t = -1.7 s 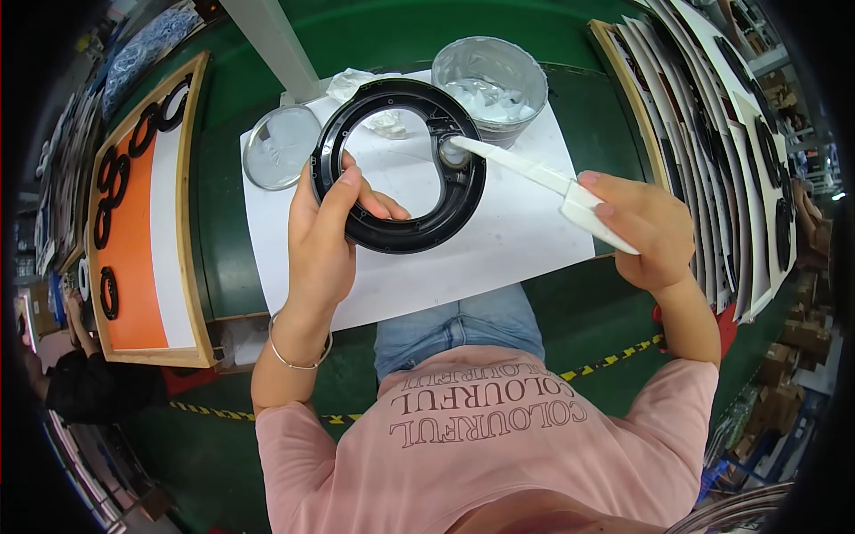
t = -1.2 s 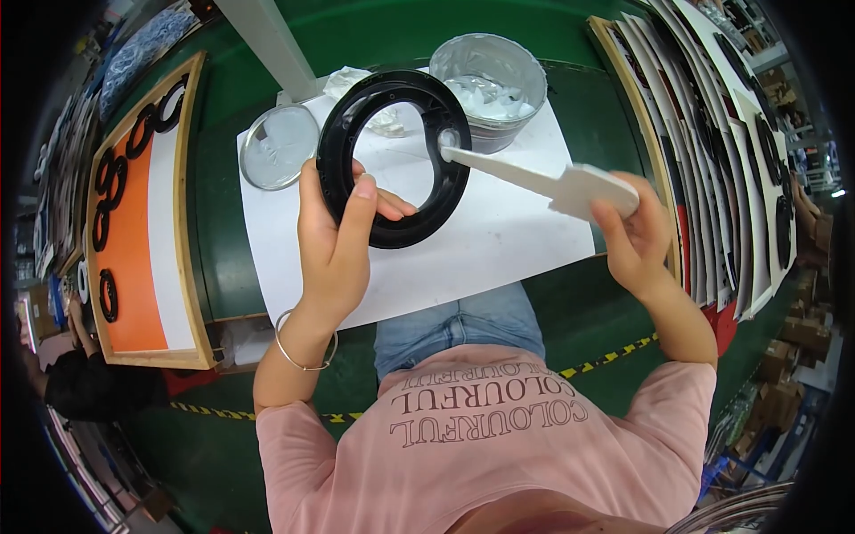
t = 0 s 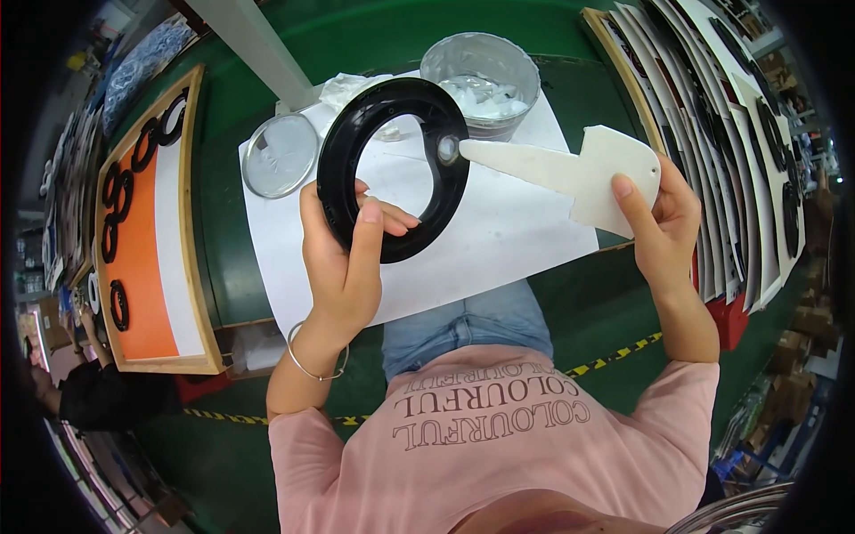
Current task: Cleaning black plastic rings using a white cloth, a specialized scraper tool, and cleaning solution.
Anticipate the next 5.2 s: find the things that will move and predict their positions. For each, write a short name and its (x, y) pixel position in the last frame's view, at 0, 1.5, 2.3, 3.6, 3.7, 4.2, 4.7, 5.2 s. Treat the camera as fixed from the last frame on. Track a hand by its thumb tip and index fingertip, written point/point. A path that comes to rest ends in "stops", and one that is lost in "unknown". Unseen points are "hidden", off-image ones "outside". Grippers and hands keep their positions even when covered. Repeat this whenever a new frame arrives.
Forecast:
white plastic scraper: (572, 174) (556, 168) (545, 117) (523, 148) (564, 105) (627, 130) (558, 157) (576, 139)
black plastic ring: (393, 170) (395, 162) (360, 162) (378, 149) (372, 155) (372, 160) (386, 165) (381, 165)
left hand: (372, 202)/(363, 184) (371, 194)/(365, 175) (310, 188)/(318, 172) (355, 187)/(348, 171) (337, 184)/(336, 170) (327, 188)/(330, 170) (345, 198)/(344, 179) (341, 197)/(339, 180)
right hand: (619, 184)/(617, 151) (604, 184)/(602, 156) (596, 146)/(581, 132) (573, 156)/(549, 144) (600, 128)/(586, 110) (657, 170)/(651, 154) (612, 167)/(604, 144) (630, 152)/(626, 121)

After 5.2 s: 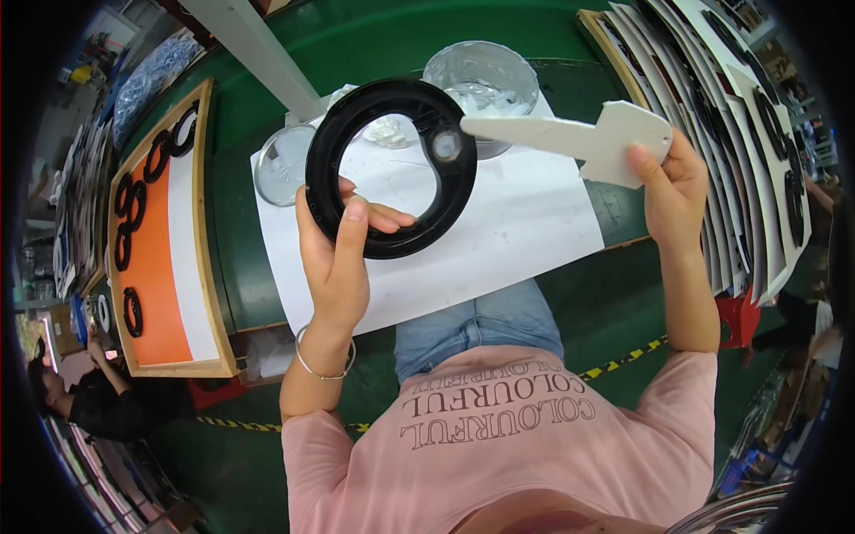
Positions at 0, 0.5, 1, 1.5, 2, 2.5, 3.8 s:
white plastic scraper: (577, 139) (509, 45) (487, 56) (487, 56) hidden hidden hidden
black plastic ring: (391, 168) (329, 206) (298, 204) (580, 165) (663, 32) outside (679, 4)
black plastic ring: hidden hidden hidden (809, 134) (760, 78) (740, 46) (735, 42)
left hand: (355, 199)/(352, 183) (286, 236)/(289, 218) (251, 232)/(262, 207) (511, 124)/(544, 124) outside/(637, 5) outside (687, 10)/outside
right hand: (629, 149)/(624, 119) (533, 18)/(518, 2) (581, 120)/(587, 53) (794, 212)/(801, 195) (755, 101)/(756, 88) (737, 67)/(737, 59) (795, 149)/(794, 136)

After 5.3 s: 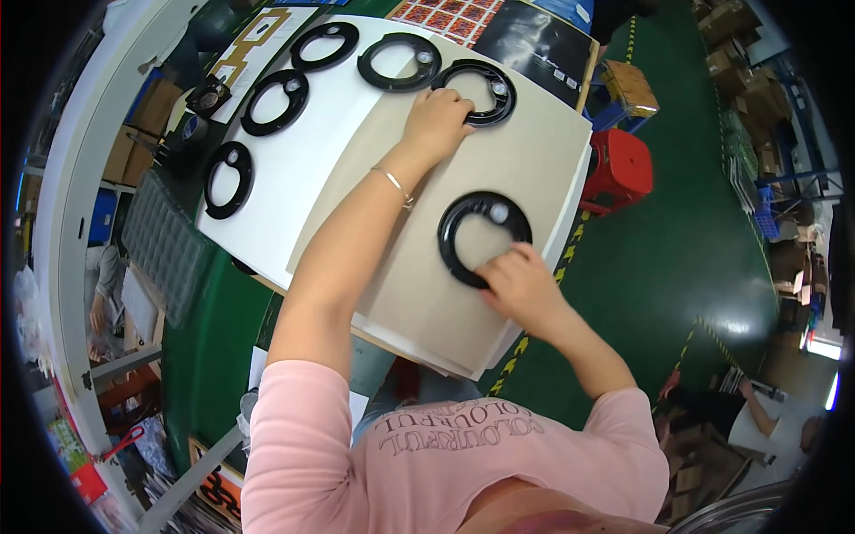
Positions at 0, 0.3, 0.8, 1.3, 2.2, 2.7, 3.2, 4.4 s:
black plastic ring: (473, 92) (473, 94) (471, 88) (434, 117) (434, 117) hidden hidden hidden
black plastic ring: (485, 239) (545, 140) (545, 134) (530, 141) (530, 141) hidden hidden hidden
black plastic ring: hidden hidden hidden (227, 497) (227, 497) (227, 497) (221, 489) (294, 518)
black plastic ring: hidden hidden hidden (211, 463) (211, 463) (211, 463) (211, 463) (257, 492)
left hand: (472, 129)/(472, 111) (469, 129)/(467, 111) (467, 132)/(469, 106) (334, 424)/(332, 420) (275, 487)/(272, 486) (258, 496)/(253, 496) (234, 491)/(227, 494) (275, 527)/(276, 527)
right hand: (490, 290)/(485, 266) (535, 180)/(536, 162) (552, 179)/(557, 156) (463, 194)/(465, 185) (489, 347)/(492, 340) (358, 365)/(357, 359) (359, 442)/(362, 436) (280, 490)/(271, 491)

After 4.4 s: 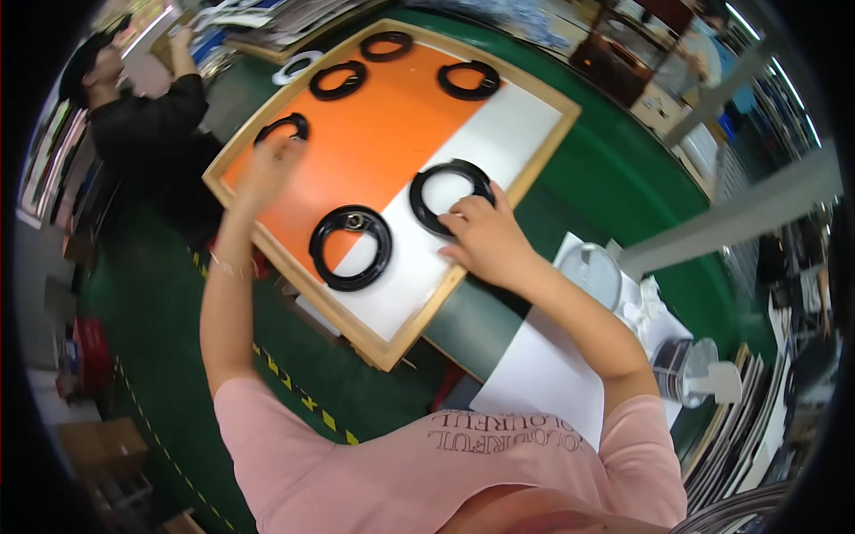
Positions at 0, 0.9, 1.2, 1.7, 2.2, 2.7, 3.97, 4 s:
white plastic scraper: (712, 383) (702, 354) (719, 359) (718, 381) (718, 386) (687, 428) (691, 398) (689, 399)
black plastic ring: (281, 136) (362, 163) (551, 393) (615, 386) (633, 386) (665, 388) (658, 381) (657, 379)
left hand: (295, 172)/(287, 171) (319, 200)/(329, 151) (521, 370)/(530, 380) (591, 367)/(597, 363) (608, 364)/(614, 362) (650, 363)/(653, 360) (639, 373)/(642, 362) (637, 371)/(640, 361)
right hand: (448, 260)/(444, 233) (715, 355)/(725, 334) (735, 361)/(740, 345) (742, 376)/(747, 359) (739, 403)/(733, 395) (697, 455)/(703, 453) (693, 429)/(696, 419) (688, 433)/(690, 423)

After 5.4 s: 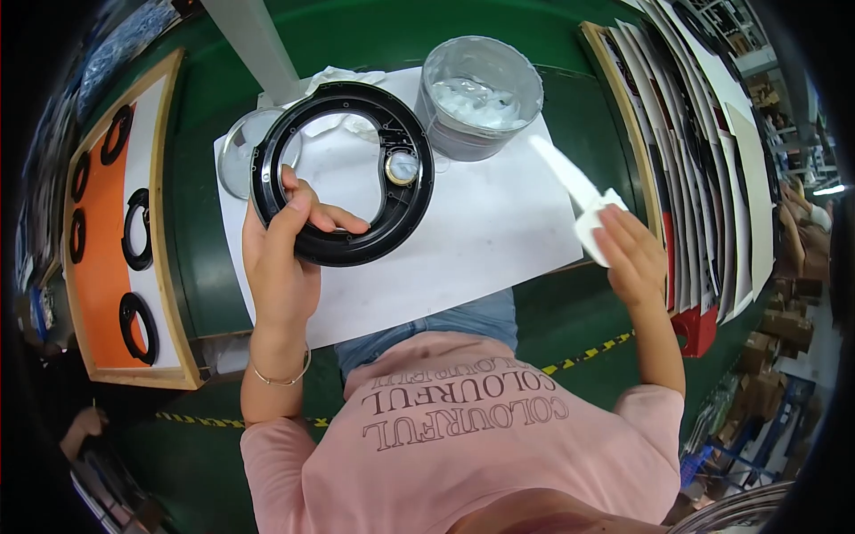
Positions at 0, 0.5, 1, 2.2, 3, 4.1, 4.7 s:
white plastic scraper: (585, 198) (587, 188) (546, 205) (535, 193) (525, 192) (547, 178) (498, 192)
black plastic ring: (342, 174) (369, 178) (371, 178) (366, 171) (372, 171) (371, 168) (363, 164)
left hand: (297, 195)/(301, 177) (330, 198)/(330, 180) (338, 203)/(337, 180) (354, 215)/(339, 193) (361, 214)/(345, 184) (358, 210)/(342, 194) (347, 203)/(335, 189)
right hand: (613, 232)/(605, 224) (644, 210)/(641, 193) (615, 225)/(598, 218) (590, 205)/(587, 181) (592, 213)/(577, 198) (602, 202)/(592, 189) (545, 194)/(529, 178)

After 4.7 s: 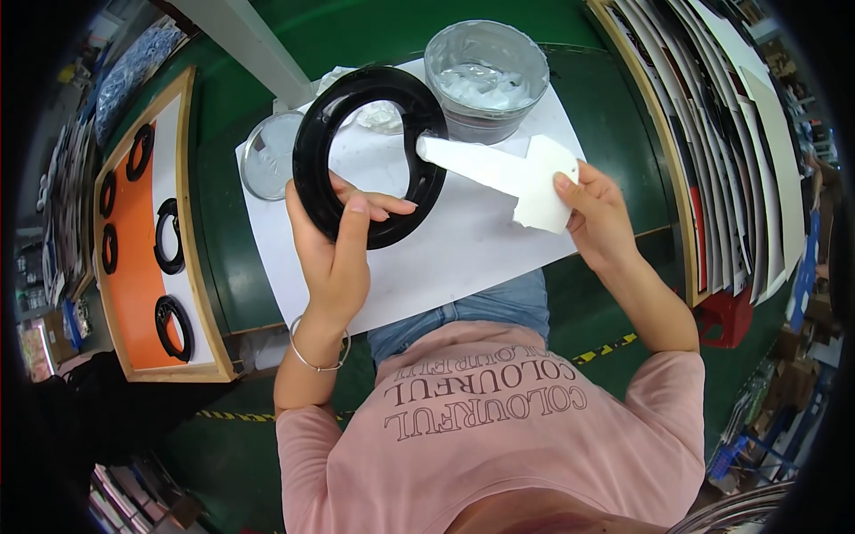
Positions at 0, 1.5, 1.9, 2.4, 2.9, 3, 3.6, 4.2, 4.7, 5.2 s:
white plastic scraper: (514, 175) (617, 131) (499, 10) (517, 39) (589, 49) (585, 44) outside (511, 10) (565, 54) (554, 68)
black plastic ring: (370, 158) (388, 137) (719, 54) (767, 86) hidden hidden hidden hidden hidden hidden
black plastic ring: (174, 328) (174, 328) (174, 328) (174, 328) (174, 328) (174, 328) (187, 316) (161, 316) (172, 293) (343, 222)
left hand: (358, 195)/(346, 184) (345, 168)/(333, 144) (711, 20)/(701, 21) (783, 65)/(752, 39) (527, 171)/(549, 137) (322, 193)/(311, 160) (188, 336)/(184, 344) (153, 338)/(152, 326) (156, 330)/(158, 311) (279, 233)/(301, 196)
right hand: (561, 174)/(545, 158) (656, 161)/(655, 140) (561, 88)/(558, 70) (546, 81)/(542, 61) (616, 76)/(610, 65) (618, 71)/(617, 63) outside outside (580, 18)/outside (578, 39)/(558, 33)

